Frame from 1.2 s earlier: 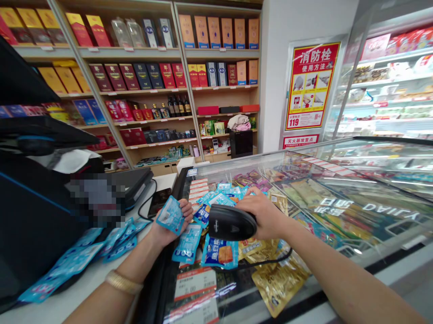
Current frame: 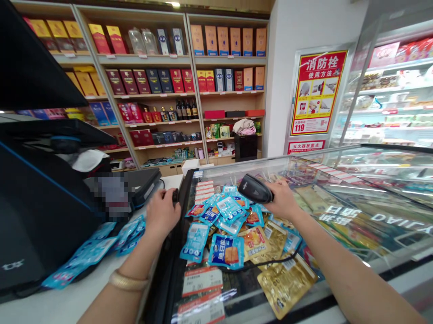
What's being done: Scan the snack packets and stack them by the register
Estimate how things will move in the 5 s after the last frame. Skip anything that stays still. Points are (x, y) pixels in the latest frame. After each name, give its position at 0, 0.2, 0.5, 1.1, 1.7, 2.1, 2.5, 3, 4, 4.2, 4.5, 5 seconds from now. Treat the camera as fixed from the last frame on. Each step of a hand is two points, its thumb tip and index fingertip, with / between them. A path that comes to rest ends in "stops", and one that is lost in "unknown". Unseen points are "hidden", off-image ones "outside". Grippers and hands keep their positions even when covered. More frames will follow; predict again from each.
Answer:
black barcode scanner: (255, 189) (255, 191) (254, 193) (252, 195) (252, 198) (250, 198) (248, 205) (236, 229) (254, 189) (253, 191) (253, 192) (251, 194)
blue snack packet: (134, 227) (137, 227) (141, 227) (147, 226) (154, 218) (150, 205) (151, 201) (179, 211) (201, 221) (195, 228) stops
blue snack packet: hidden hidden hidden hidden hidden (154, 220) (154, 220) (154, 220) (154, 220) (154, 220) (158, 215) (158, 209)
left hand: (179, 205)/(176, 194) (154, 217)/(146, 215) (145, 223)/(149, 220) (158, 215)/(157, 206) (151, 221)/(149, 220) (146, 208)/(143, 206) (168, 199)/(164, 197) (196, 209)/(189, 209) (195, 204)/(195, 191) (177, 204)/(169, 194) (166, 217)/(150, 214) (160, 211)/(150, 199)
right hand: (262, 199)/(260, 196) (262, 200)/(260, 198) (261, 202)/(257, 198) (258, 205)/(254, 197) (258, 206)/(254, 200) (257, 206)/(252, 199) (252, 214)/(250, 207) (245, 234)/(237, 225) (260, 199)/(259, 196) (260, 201)/(258, 196) stops

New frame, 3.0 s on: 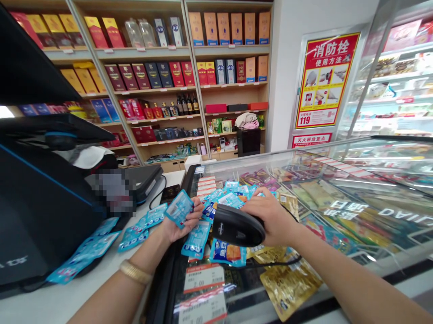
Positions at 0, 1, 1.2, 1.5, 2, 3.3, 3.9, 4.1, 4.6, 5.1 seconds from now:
black barcode scanner: (237, 226) (257, 185) (255, 186) (255, 187) (253, 189) (238, 214) (257, 184) (256, 186) (254, 189) (253, 189)
blue snack packet: (179, 208) (202, 217) (195, 225) stops
blue snack packet: (154, 217) (154, 217) (154, 217) (156, 212) (157, 206) (188, 196) (201, 203) stops
blue snack packet: (134, 231) (134, 231) (134, 231) (134, 231) (134, 231) (134, 231) (134, 231) (134, 231) (145, 218) (141, 195)
left hand: (196, 206)/(190, 205) (195, 200)/(196, 187) (178, 200)/(169, 190) (167, 213)/(152, 210) (161, 207)/(151, 195) (194, 201)/(189, 199) (197, 203)/(196, 198) (179, 204)/(176, 198) (151, 222)/(144, 213) (145, 194)/(139, 196)
right hand: (247, 232)/(238, 222) (263, 195)/(262, 191) (263, 197)/(260, 191) (262, 198)/(258, 191) (261, 199)/(257, 193) (247, 221)/(242, 214) (263, 195)/(260, 189) (262, 196)/(259, 190) (259, 199)/(257, 194) (259, 199)/(257, 193)

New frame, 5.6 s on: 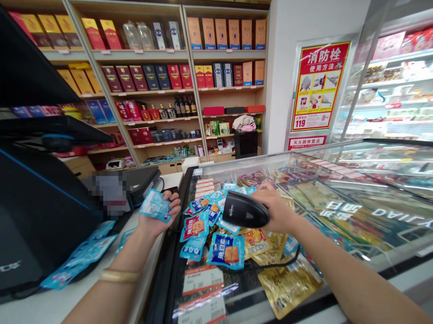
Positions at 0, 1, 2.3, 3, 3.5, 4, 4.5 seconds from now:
black barcode scanner: (245, 211) (252, 189) (253, 188) (249, 196) (237, 221) (240, 211) (254, 186)
blue snack packet: (155, 206) (195, 198) (199, 206) (199, 206) (199, 206) (199, 206) hidden
blue snack packet: (125, 240) (125, 240) hidden (157, 207) (175, 214) (178, 214) (209, 203)
left hand: (166, 193)/(162, 200) (188, 198)/(183, 195) unknown
right hand: (250, 219)/(251, 214) (257, 200)/(257, 196) (260, 198)/(258, 194) (251, 210)/(254, 204) (247, 228)/(246, 224) (247, 222)/(247, 214) (260, 196)/(258, 191)

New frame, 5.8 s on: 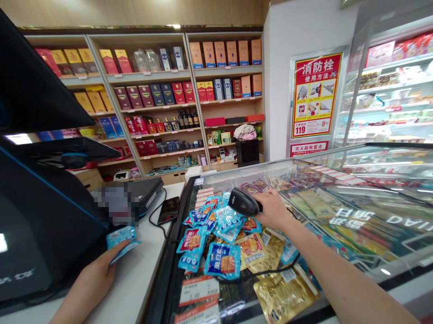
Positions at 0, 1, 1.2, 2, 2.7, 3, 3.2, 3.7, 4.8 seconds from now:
black barcode scanner: (244, 202) (238, 216) (233, 226) (241, 208) (245, 206) (243, 209) (243, 210) (243, 211) (236, 225)
blue snack packet: (122, 242) (179, 214) (179, 217) (196, 217) (196, 217) (196, 217) (196, 217) (196, 217) hidden
blue snack packet: (137, 232) (137, 232) (137, 232) (137, 232) (119, 241) (123, 239) (126, 238) (127, 243) (179, 207)
left hand: (124, 260)/(132, 243) (188, 206)/(190, 207) (188, 207)/(190, 211) (198, 206)/(197, 199) (152, 227)/(144, 223) unknown
right hand: (253, 212)/(250, 207) (244, 227)/(246, 221) (241, 235)/(238, 226) (245, 221)/(246, 213) (249, 217)/(249, 212) (247, 220)/(245, 213) (247, 220)/(248, 215) (246, 220)/(247, 216) (242, 235)/(238, 224)

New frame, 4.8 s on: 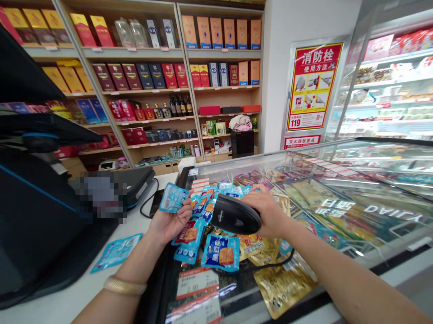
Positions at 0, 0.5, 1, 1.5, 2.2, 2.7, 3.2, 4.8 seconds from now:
black barcode scanner: (235, 216) (234, 216) (248, 185) (248, 187) (246, 191) (245, 190) (246, 190) (241, 197)
blue snack packet: (173, 198) (175, 199) (197, 198) (186, 212) (186, 212) (186, 212) (186, 212) hidden
blue snack packet: (116, 252) (116, 252) (116, 252) (116, 252) (131, 245) (141, 212) hidden (179, 220)
right hand: (242, 225)/(237, 214) (241, 225)/(236, 214) (254, 197)/(252, 191) (255, 198)/(252, 192) (252, 202)/(250, 196) (252, 202)/(250, 195) (252, 201)/(249, 194) (248, 209)/(244, 199)

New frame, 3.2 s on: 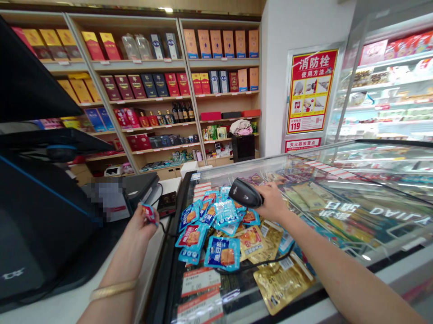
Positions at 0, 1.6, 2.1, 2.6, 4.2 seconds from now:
black barcode scanner: (246, 193) (241, 201) (256, 186) (260, 185) (259, 181)
blue snack packet: hidden (184, 222) (203, 217) hidden hidden
right hand: (252, 204)/(249, 198) (248, 211)/(244, 202) (261, 194)/(262, 191) (261, 194)/(265, 183) (261, 191)/(262, 178)

